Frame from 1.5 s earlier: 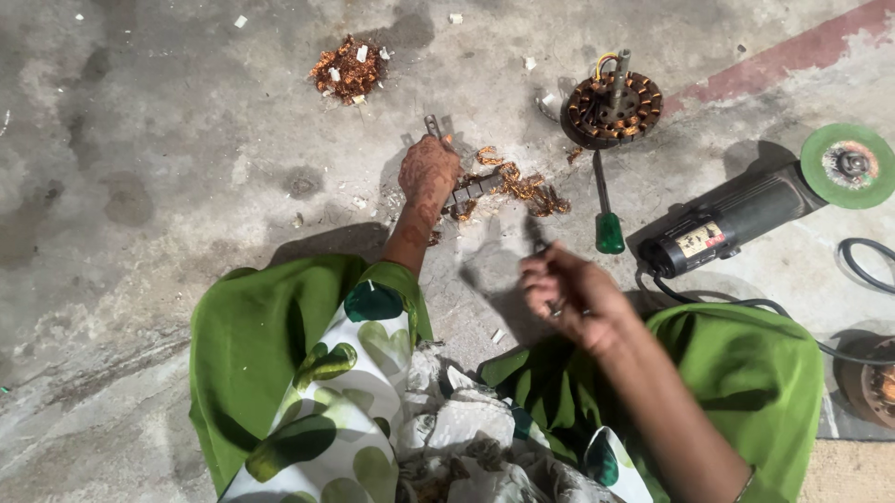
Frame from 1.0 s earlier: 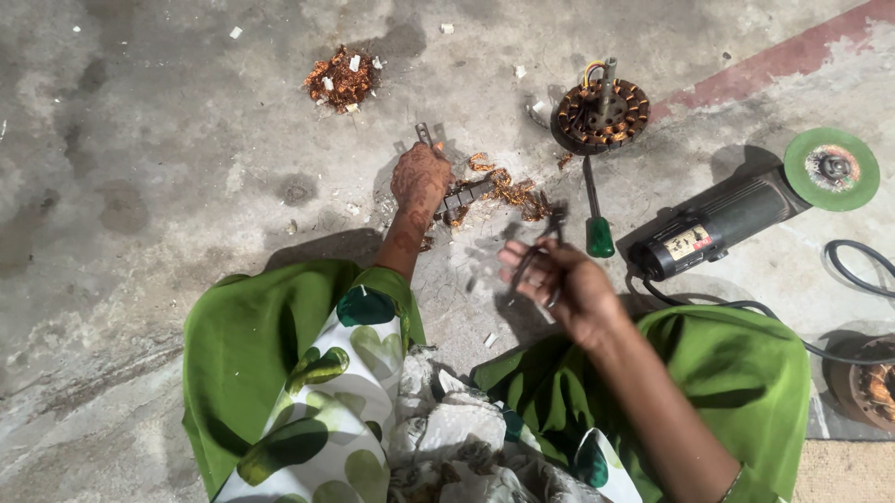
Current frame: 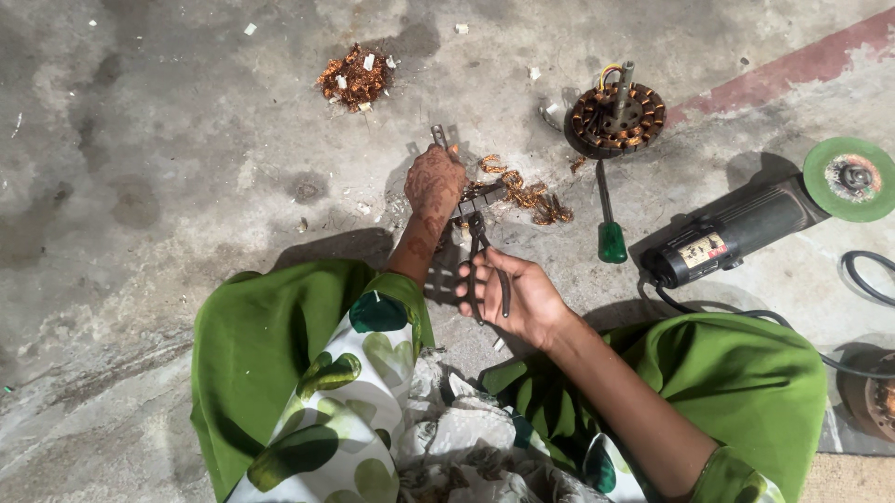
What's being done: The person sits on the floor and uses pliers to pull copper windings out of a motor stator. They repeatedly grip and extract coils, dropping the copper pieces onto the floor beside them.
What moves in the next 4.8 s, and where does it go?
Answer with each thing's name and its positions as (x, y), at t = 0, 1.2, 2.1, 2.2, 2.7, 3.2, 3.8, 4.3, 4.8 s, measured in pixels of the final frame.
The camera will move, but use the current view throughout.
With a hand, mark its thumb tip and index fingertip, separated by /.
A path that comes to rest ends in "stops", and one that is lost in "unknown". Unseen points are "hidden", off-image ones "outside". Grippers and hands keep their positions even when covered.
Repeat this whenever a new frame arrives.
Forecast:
black metal pliers: (481, 249) (544, 223) (473, 261) (479, 257) (481, 261) (514, 252) (532, 208) (538, 215) (497, 244)
gray slotted stator with shaft: (466, 194) (447, 187) (470, 189) (471, 193) (479, 200) (477, 215) (477, 199) (448, 199) (456, 187)
left hand: (456, 151)/(449, 165) (430, 145)/(431, 162) (451, 149)/(448, 162) (455, 154)/(451, 159) (462, 151)/(460, 160) (460, 192)/(451, 191) (479, 237)/(471, 169) (457, 215)/(438, 168) (447, 179)/(434, 167)
right hand: (490, 246)/(477, 263) (550, 230)/(523, 220) (470, 290)/(459, 281) (478, 280)/(466, 273) (480, 279)/(468, 276) (510, 245)/(505, 252) (531, 231)/(530, 220) (520, 251)/(517, 232) (502, 288)/(485, 268)

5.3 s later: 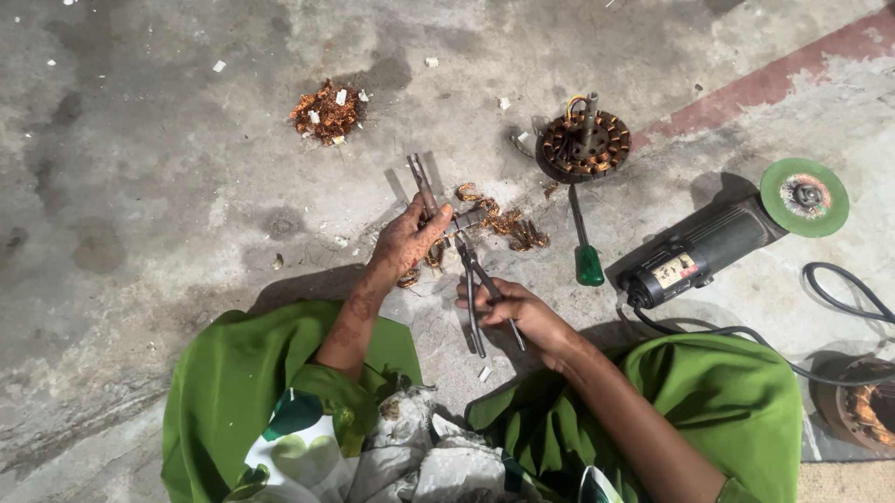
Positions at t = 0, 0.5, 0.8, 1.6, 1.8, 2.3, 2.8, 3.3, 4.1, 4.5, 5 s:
black metal pliers: (475, 275) (479, 266) (473, 269) (491, 279) (495, 286) (486, 304) (486, 271) (489, 266) (550, 261) (524, 270) (484, 267)
gray slotted stator with shaft: (447, 224) (449, 214) (453, 214) (459, 226) (459, 235) (462, 250) (464, 238) (471, 227) (465, 202) (465, 204) (468, 211)
left hand: (447, 212)/(422, 191) (452, 211)/(453, 207) (453, 206)/(452, 202) (481, 229)/(471, 223) (491, 246)/(479, 237) (459, 208)/(462, 196) (467, 193)/(463, 217) (477, 189)/(465, 204) (460, 175)/(449, 191) (460, 171)/(444, 185) (461, 182)/(452, 193)
right hand: (489, 323)/(480, 311) (493, 310)/(486, 297) (494, 311)/(485, 301) (499, 293)/(492, 290) (497, 294)/(499, 295) (479, 319)/(481, 328) (504, 310)/(505, 291) (507, 295)/(512, 283) (543, 289)/(545, 281) (527, 301)/(522, 272) (486, 319)/(474, 274)

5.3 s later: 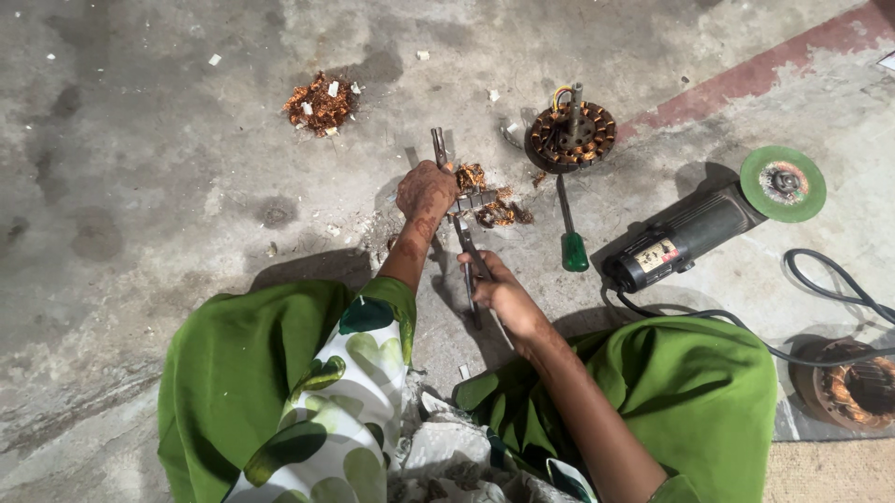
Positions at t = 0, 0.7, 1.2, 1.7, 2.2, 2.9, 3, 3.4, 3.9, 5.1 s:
black metal pliers: (468, 256) (464, 248) (463, 262) (477, 273) (480, 264) (528, 246) (519, 237) (505, 242) stops
gray slotted stator with shaft: (459, 200) (461, 213) (463, 216) (473, 212) (473, 212) (445, 186) (449, 196) (441, 203) (440, 205) (459, 200)
left hand: (450, 168)/(441, 183) (459, 178)/(457, 194) (463, 190)/(451, 203) (466, 183)/(458, 192) (471, 186)/(468, 190) (440, 150)/(433, 167) (440, 164)/(434, 177) (440, 175)/(430, 188) (435, 179)/(429, 193) (450, 169)/(446, 183)
right hand: (476, 298)/(461, 262) (483, 282)/(481, 249) (473, 297)/(483, 269) (456, 301)/(474, 307) (499, 260)/(497, 290) (542, 248)/(540, 272) (526, 229)/(524, 250) (499, 246)/(496, 263) (500, 243)/(503, 265) (505, 274)/(496, 256)

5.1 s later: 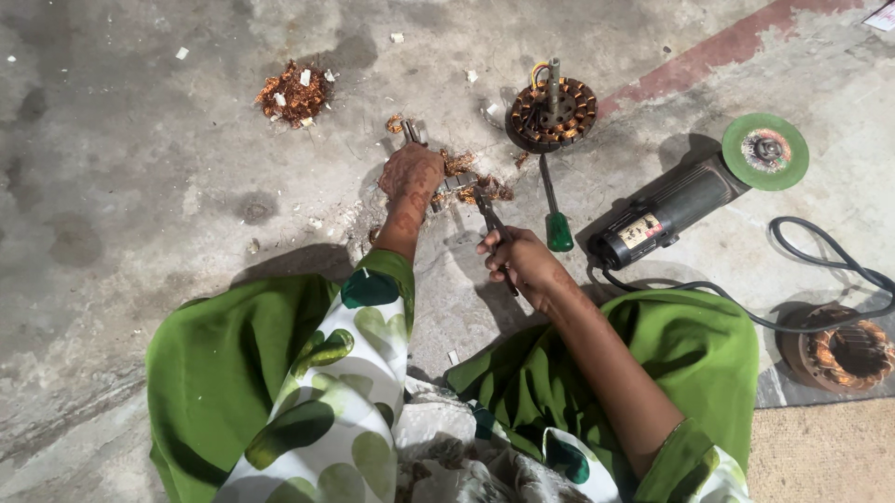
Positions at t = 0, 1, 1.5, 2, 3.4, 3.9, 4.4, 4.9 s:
black metal pliers: (492, 222) (488, 233) (486, 233) (466, 231) (460, 239) (462, 241) (459, 258) (460, 266)
gray slotted stator with shaft: (442, 183) (443, 184) (443, 186) (443, 185) (446, 191) (447, 194) (444, 215) (442, 184)
left hand: (431, 152)/(429, 166) (432, 153)/(425, 164) (434, 157)/(426, 168) (433, 156)/(427, 168) (442, 170)/(422, 167) (443, 178)/(433, 178) (443, 173)/(441, 164) (452, 145)/(443, 159)
right hand: (490, 255)/(480, 237) (482, 254)/(472, 248) (480, 258)/(471, 253) (470, 273)/(459, 265) (470, 283)/(463, 276) (462, 265)/(465, 263) (475, 276)/(464, 262) (475, 281)/(475, 274)

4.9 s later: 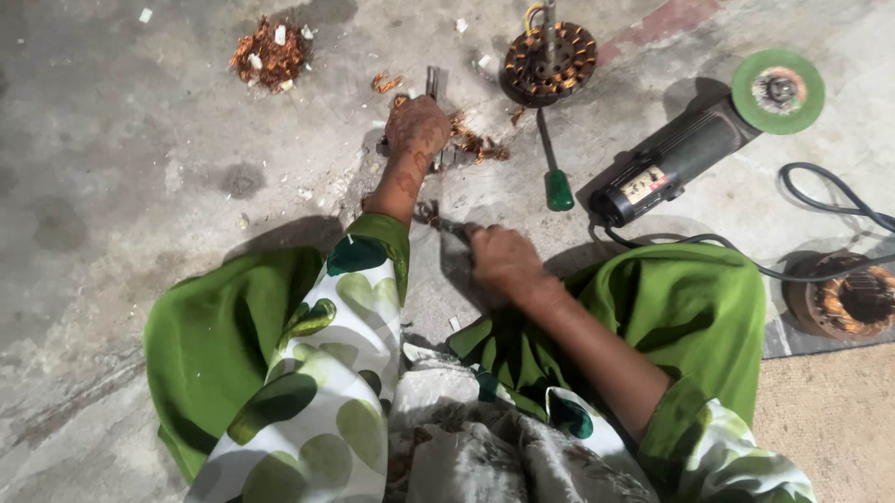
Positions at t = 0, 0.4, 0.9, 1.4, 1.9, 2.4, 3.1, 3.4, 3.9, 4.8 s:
black metal pliers: (457, 229) (538, 144) (474, 200) (460, 184) (451, 174) (563, 149) (449, 187) (440, 195) (451, 174) (461, 194)
gray slotted stator with shaft: (435, 144) (420, 147) (435, 162) (425, 142) stops
left hand: (443, 100)/(434, 117) (429, 122)/(416, 120) (437, 117)/(440, 122) (415, 100)/(413, 122) (415, 105)/(415, 114) (412, 98)/(409, 115) (409, 105)/(409, 123) (411, 104)/(411, 127) (411, 105)/(409, 125) (402, 110)/(405, 130)
right hand: (473, 243)/(473, 236) (521, 155)/(543, 152) (476, 237)/(469, 221) (473, 225)/(473, 206) (449, 188)/(448, 182) (557, 172)/(546, 158) (455, 199)/(452, 197) (445, 212)/(441, 213) (456, 182)/(449, 187) (464, 212)/(453, 207)

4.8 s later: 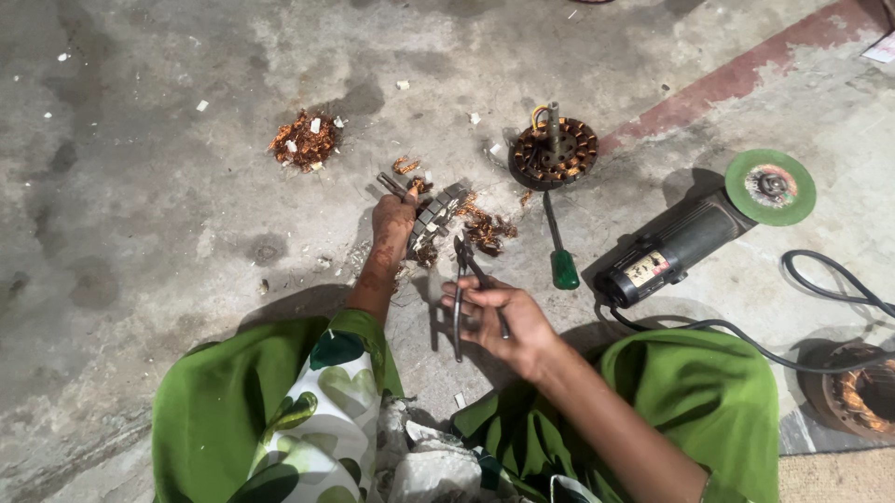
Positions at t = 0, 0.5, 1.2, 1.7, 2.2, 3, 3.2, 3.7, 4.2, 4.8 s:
black metal pliers: (468, 274) (483, 253) (456, 259) (461, 251) (557, 231) (458, 269) (455, 273) (435, 278) stops
gray slotted stator with shaft: (434, 218) (430, 218) (425, 226) (423, 229) (417, 226) (420, 240) (414, 238) (386, 252) (392, 254) (397, 253)
left hand: (417, 190)/(419, 208) (417, 188)/(415, 207) (417, 187)/(423, 206) (414, 187)/(425, 195) (403, 183)/(409, 203) (406, 200)/(414, 215) (397, 196)/(402, 210) (359, 220)/(374, 224) (368, 216)/(383, 221) (375, 216)/(386, 227)
right hand: (470, 292)/(460, 286) (487, 262)/(478, 265) (462, 260)/(442, 263) (458, 249)/(442, 256) (552, 237)/(544, 239) (458, 292)/(434, 267) (465, 300)/(433, 276) (461, 314)/(423, 286) (458, 305)/(423, 280) (460, 315)/(443, 292)

